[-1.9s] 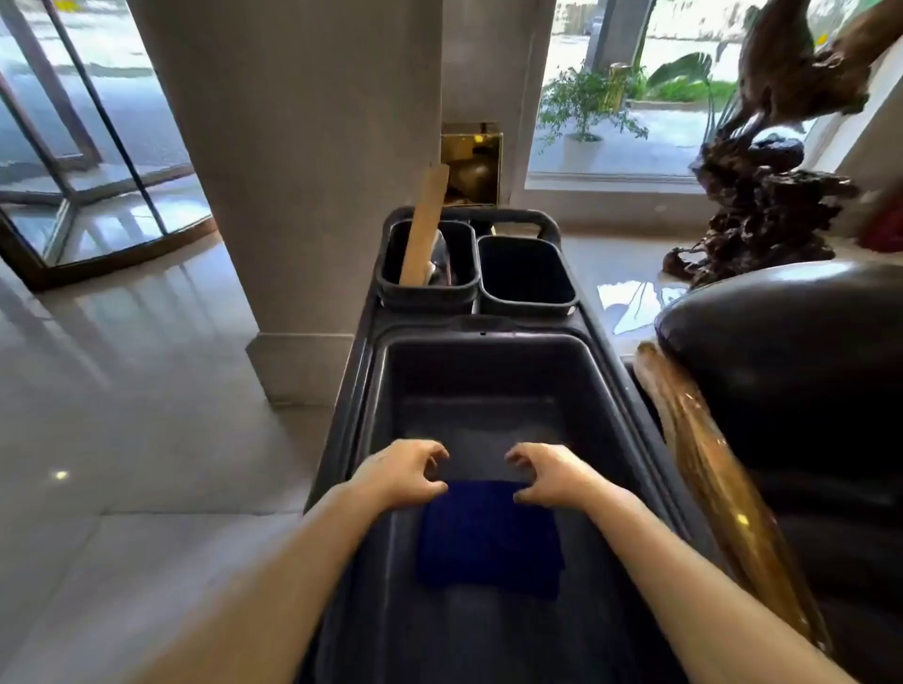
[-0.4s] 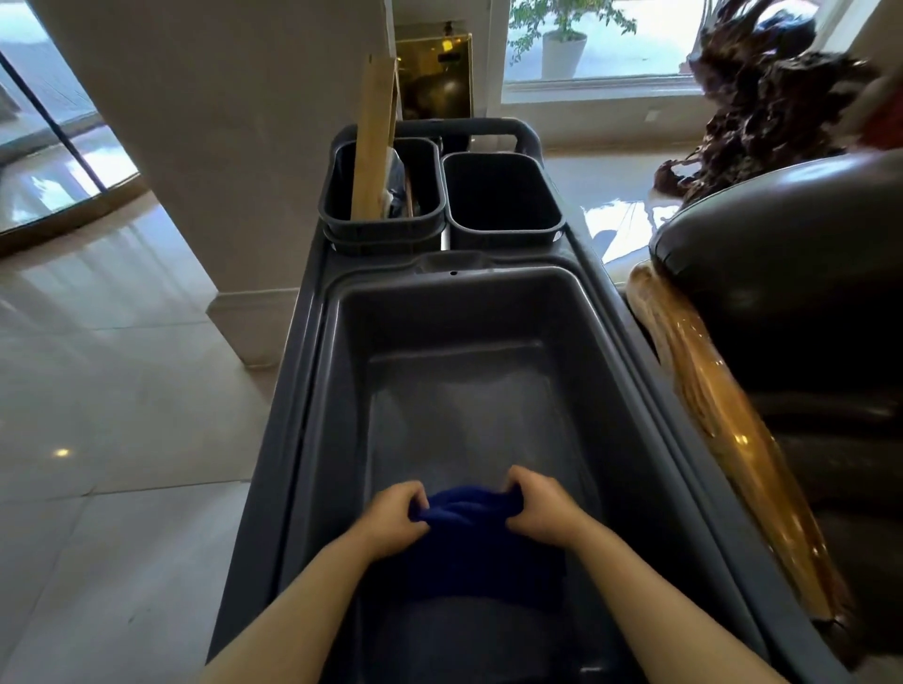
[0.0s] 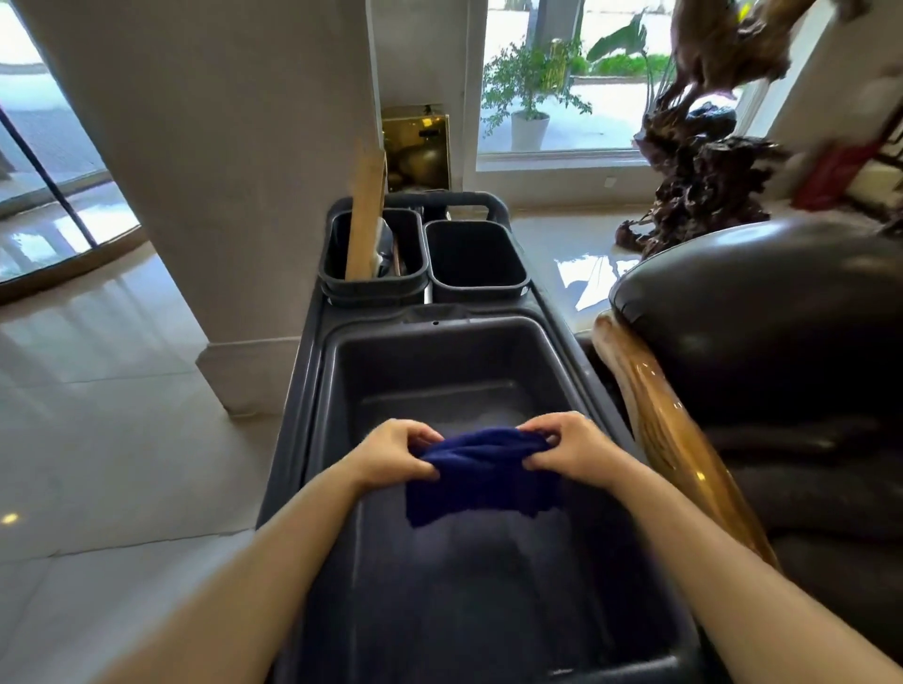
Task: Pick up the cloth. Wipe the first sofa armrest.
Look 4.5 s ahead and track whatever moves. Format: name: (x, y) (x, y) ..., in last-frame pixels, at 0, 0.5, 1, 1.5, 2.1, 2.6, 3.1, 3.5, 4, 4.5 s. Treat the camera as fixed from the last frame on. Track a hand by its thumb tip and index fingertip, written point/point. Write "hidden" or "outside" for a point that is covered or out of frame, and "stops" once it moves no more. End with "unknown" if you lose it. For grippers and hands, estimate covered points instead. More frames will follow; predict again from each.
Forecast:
blue cloth: (481, 475) (713, 442) outside outside (741, 449) (721, 443) (701, 416) (674, 387) (668, 374) (654, 364)
left hand: (431, 478)/(445, 451) (619, 416)/(635, 378) outside (846, 504)/(850, 477) (703, 445)/(705, 431) (700, 435)/(685, 411) (682, 409)/(663, 390) (655, 381)/(644, 359) (654, 376)/(642, 355) (638, 360)/(626, 341)
right hand: (529, 470)/(510, 443) (763, 413)/(741, 378) outside outside (747, 443)/(736, 424) (715, 433)/(716, 412) (687, 404)/(701, 381) (659, 377)/(676, 354) (659, 363)/(672, 346) (648, 354)/(642, 338)

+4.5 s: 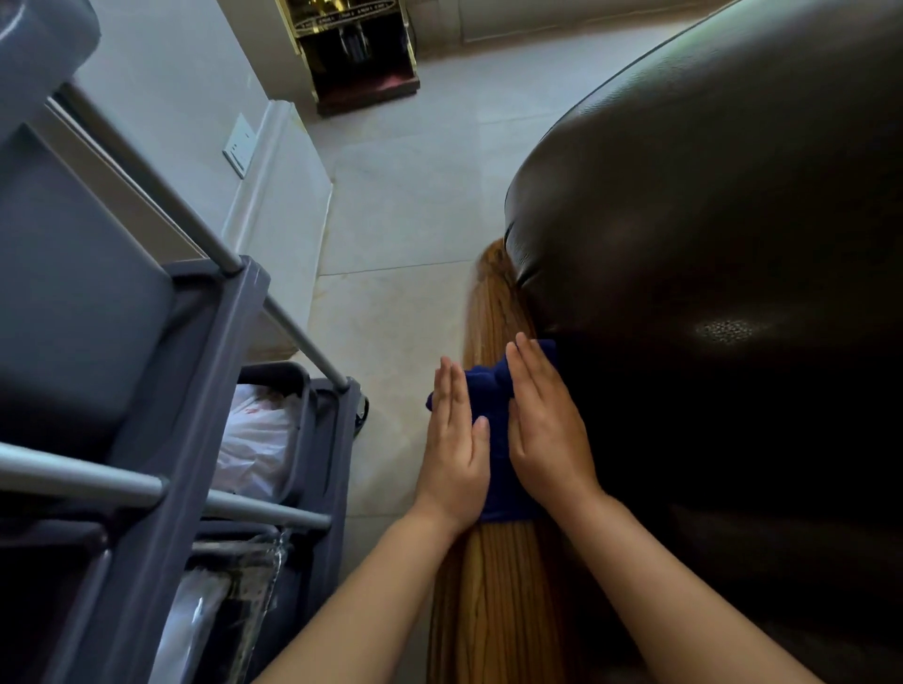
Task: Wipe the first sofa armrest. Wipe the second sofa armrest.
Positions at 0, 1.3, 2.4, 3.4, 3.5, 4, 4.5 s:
blue cloth: (498, 440) (491, 486) (500, 611) hidden hidden hidden hidden
left hand: (479, 411)/(453, 358) (480, 498)/(428, 452) (483, 635)/(440, 558) unknown
right hand: (510, 396)/(509, 344) (447, 418)/(436, 370) (525, 586)/(498, 502) unknown

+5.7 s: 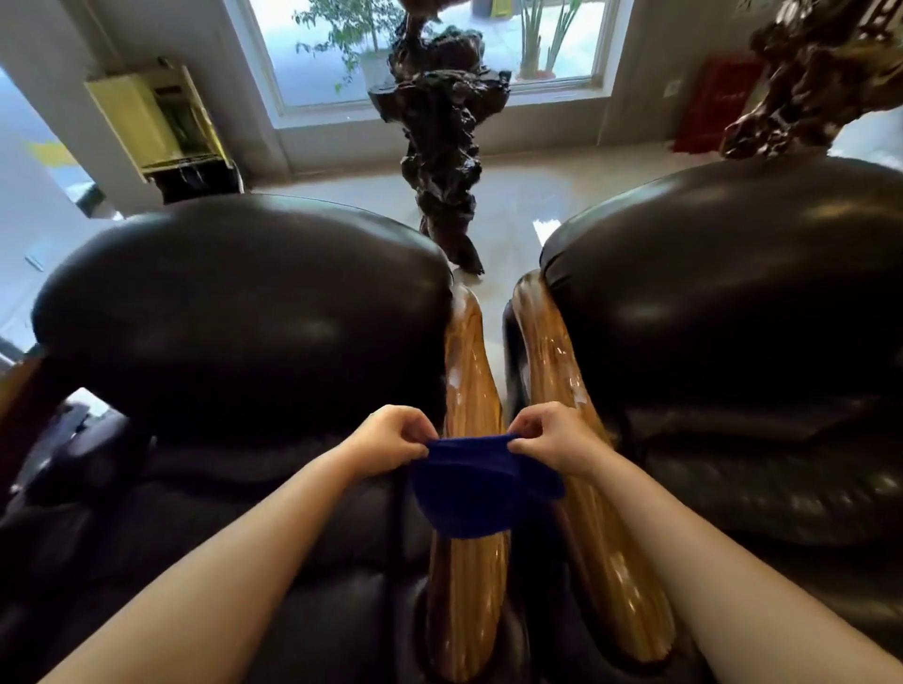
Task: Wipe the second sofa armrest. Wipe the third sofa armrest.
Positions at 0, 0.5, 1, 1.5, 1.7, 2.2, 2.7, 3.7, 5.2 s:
blue cloth: (478, 484) (462, 416) (462, 410) (466, 407) (467, 414) (467, 436) (465, 453) (483, 388) (606, 434)
left hand: (422, 452)/(435, 444) (428, 369)/(438, 366) (452, 388)/(442, 361) (460, 365)/(456, 348) (459, 373)/(459, 357) (460, 443)/(452, 383) (452, 443)/(460, 414) (459, 387)/(472, 362) (583, 426)/(582, 407)
right hand: (506, 444)/(502, 439) (481, 363)/(479, 360) (461, 381)/(463, 353) (463, 360)/(466, 345) (465, 367)/(462, 356) (472, 436)/(464, 377) (474, 435)/(458, 411) (514, 377)/(501, 362) (631, 417)/(620, 402)

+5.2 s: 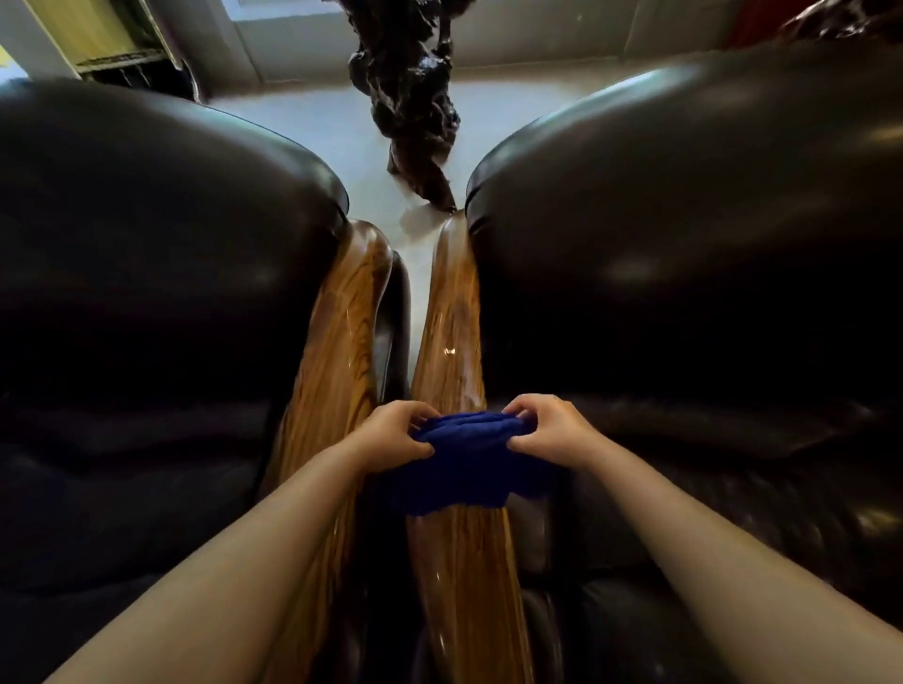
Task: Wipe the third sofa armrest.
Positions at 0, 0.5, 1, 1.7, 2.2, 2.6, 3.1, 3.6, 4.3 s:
blue cloth: (466, 461) (459, 446) (454, 428) (453, 342) (456, 327) (455, 305) (454, 299) (453, 319) (470, 333)
left hand: (435, 448)/(446, 418) (421, 397)/(414, 365) (444, 416)/(432, 380) (448, 324)/(437, 293) (447, 327)/(444, 291) (451, 303)/(451, 263) (449, 289)/(450, 256) (433, 313)/(447, 289) (437, 305)/(449, 297)
right hand: (505, 441)/(495, 416) (494, 403)/(494, 379) (459, 404)/(478, 372) (457, 318)/(476, 289) (461, 323)/(478, 287) (461, 295)/(474, 262) (461, 288)/(465, 256) (467, 310)/(462, 280) (491, 307)/(487, 299)

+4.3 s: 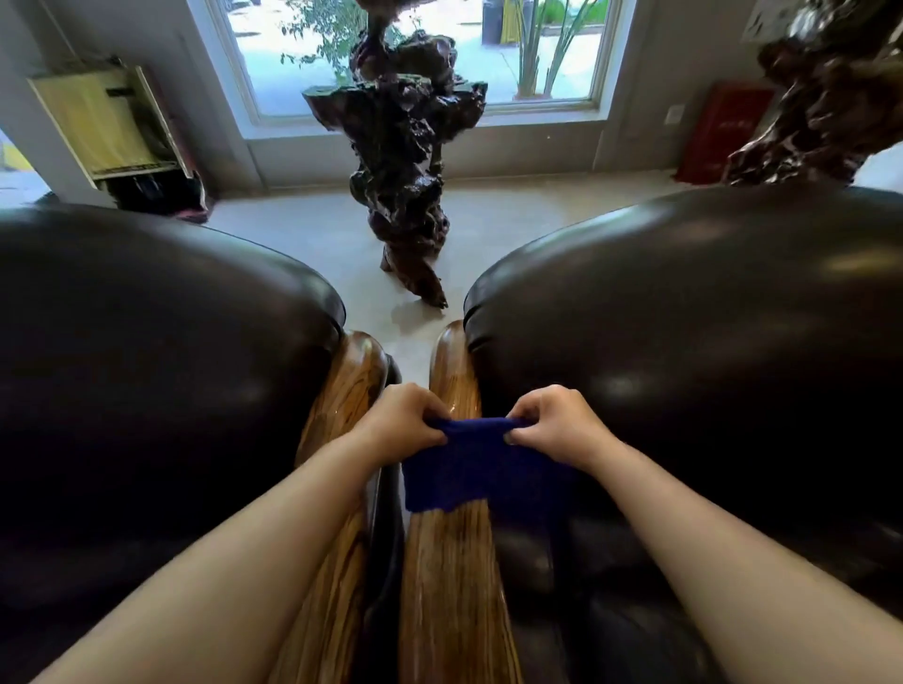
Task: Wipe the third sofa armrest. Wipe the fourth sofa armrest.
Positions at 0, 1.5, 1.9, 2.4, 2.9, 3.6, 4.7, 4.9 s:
blue cloth: (483, 467) hidden hidden hidden outside outside outside outside

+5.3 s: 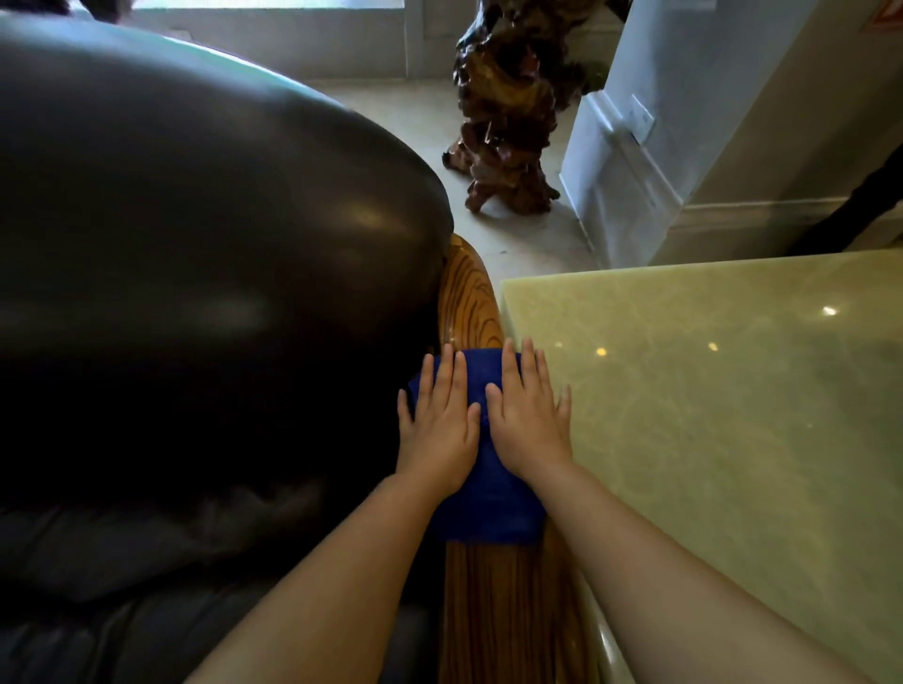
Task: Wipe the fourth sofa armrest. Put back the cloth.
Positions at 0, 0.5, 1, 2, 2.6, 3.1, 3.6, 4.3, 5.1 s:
blue cloth: (483, 446) (484, 425) (495, 435) hidden hidden hidden hidden hidden hidden
left hand: (473, 400)/(455, 348) (473, 414)/(466, 346) (475, 397)/(482, 379) unknown
right hand: (489, 385)/(510, 340) (495, 417)/(506, 355) (518, 392)/(512, 382) unknown

